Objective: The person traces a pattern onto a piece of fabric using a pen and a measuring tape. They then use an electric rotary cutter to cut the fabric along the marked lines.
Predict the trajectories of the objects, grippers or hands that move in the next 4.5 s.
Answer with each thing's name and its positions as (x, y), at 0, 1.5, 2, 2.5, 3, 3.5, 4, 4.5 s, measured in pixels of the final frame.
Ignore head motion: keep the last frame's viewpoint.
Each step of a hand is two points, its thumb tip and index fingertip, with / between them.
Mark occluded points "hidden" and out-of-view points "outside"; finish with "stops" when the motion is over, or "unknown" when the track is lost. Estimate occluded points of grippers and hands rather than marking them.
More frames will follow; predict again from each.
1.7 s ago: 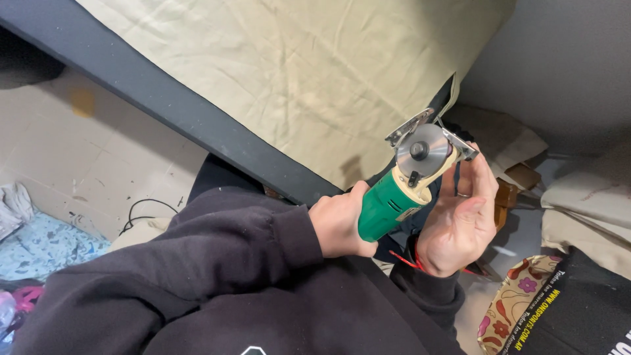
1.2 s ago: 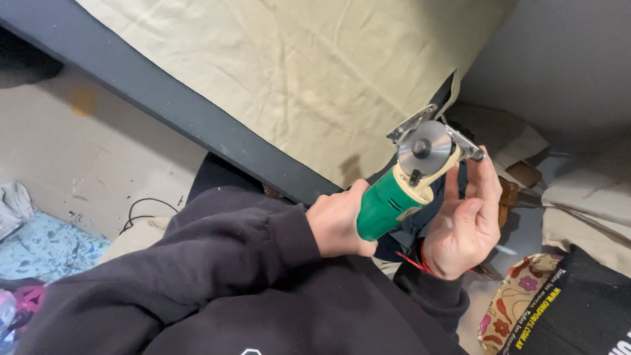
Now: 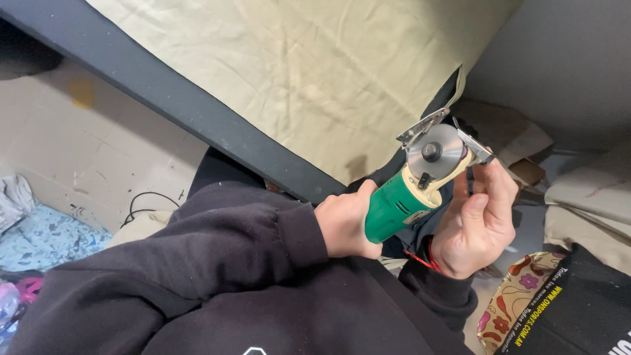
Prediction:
right hand: (484, 194)/(486, 163) (472, 188)/(489, 160) (465, 187)/(485, 161) stops

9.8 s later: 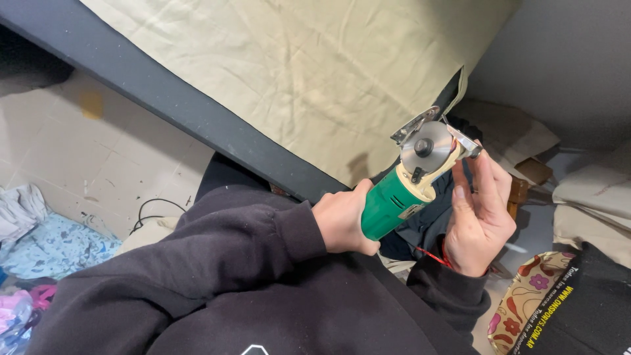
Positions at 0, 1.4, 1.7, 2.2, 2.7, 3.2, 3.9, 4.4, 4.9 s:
green electric rotary cutter: (408, 183) (408, 184) (408, 184) (408, 185) (411, 185) (456, 191) (449, 201) (448, 175) (441, 163)
left hand: (375, 247)/(368, 201) (375, 246)/(370, 201) (375, 247)/(369, 202) (375, 247)/(369, 201) (378, 248)/(371, 201) (366, 266)/(368, 219) (374, 246)/(372, 240) (378, 200)/(379, 184) (367, 196)/(369, 173)
right hand: (456, 186)/(482, 156) (461, 186)/(486, 156) (459, 186)/(482, 156) (458, 185)/(482, 156) (451, 209)/(463, 161) (456, 200)/(431, 179) (450, 219)/(448, 200) (448, 195)/(447, 174) (441, 184)/(435, 160)

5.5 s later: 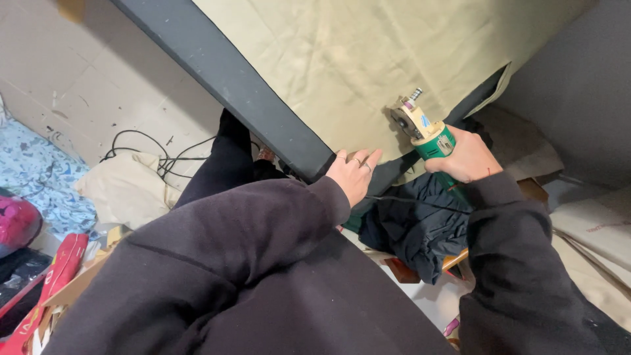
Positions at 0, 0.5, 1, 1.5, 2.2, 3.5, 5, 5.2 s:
green electric rotary cutter: (434, 145) (420, 120) (401, 94) (383, 66) (350, 21) outside outside outside
left hand: (360, 183)/(367, 162) (361, 177)/(371, 157) (344, 180)/(367, 164) (338, 192)/(358, 187) (258, 125)/(290, 133) outside outside outside
right hand: (429, 167)/(431, 138) (414, 143)/(422, 121) (395, 118)/(405, 98) (378, 90)/(388, 71) (341, 46)/(350, 21) outside outside outside

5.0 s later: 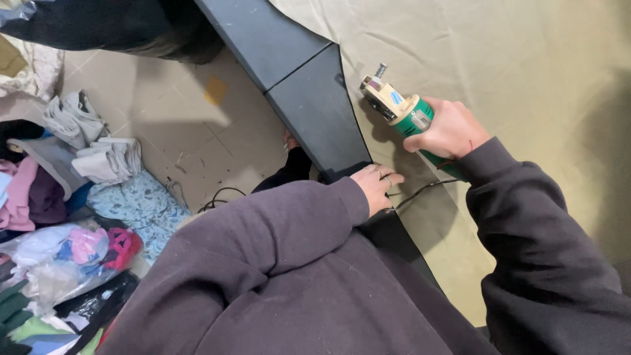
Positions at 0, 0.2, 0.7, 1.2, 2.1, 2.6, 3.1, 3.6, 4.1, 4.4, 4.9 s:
green electric rotary cutter: (411, 118) (401, 107) (395, 100) (546, 337) (448, 301) (427, 202) (383, 183) (345, 152) (355, 127) (364, 114) (372, 97)
long khaki fabric offcut: hidden hidden hidden (428, 206) (404, 201) hidden hidden hidden hidden hidden hidden
left hand: (381, 209)/(382, 206) (381, 209)/(383, 207) (355, 224)/(379, 197) (360, 189)/(380, 163) (363, 167)/(354, 134) unknown
right hand: (408, 145)/(412, 119) (398, 136)/(403, 110) (393, 135)/(405, 97) (513, 331)/(525, 316) (432, 296)/(435, 284) (406, 209)/(402, 202) (360, 187)/(372, 179) (322, 163)/(340, 152) (333, 134)/(350, 128) (343, 122)/(359, 116) (351, 106)/(369, 96)

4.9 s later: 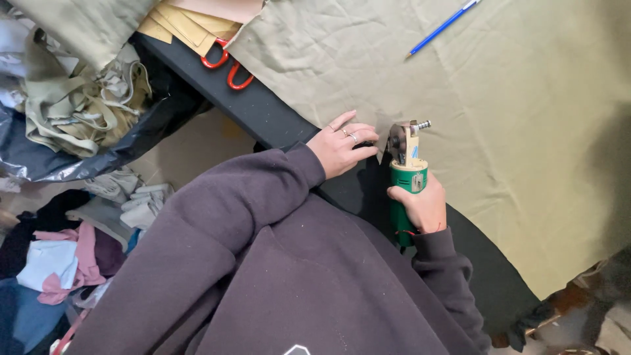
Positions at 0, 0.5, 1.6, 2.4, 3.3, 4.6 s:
green electric rotary cutter: (408, 177) (415, 158) (406, 84) (383, 33) (427, 184) (310, 36)
wide khaki fabric offcut: hidden hidden (310, 67) (310, 67) outside hidden
left hand: (357, 155)/(373, 149) (357, 155)/(371, 149) (354, 144)/(375, 127) (346, 147)/(363, 135) outside outside
right hand: (392, 189)/(404, 172) (401, 172)/(412, 154) (395, 111)/(407, 90) (373, 64)/(385, 45) (411, 198)/(416, 190) (281, 30)/(294, 43)

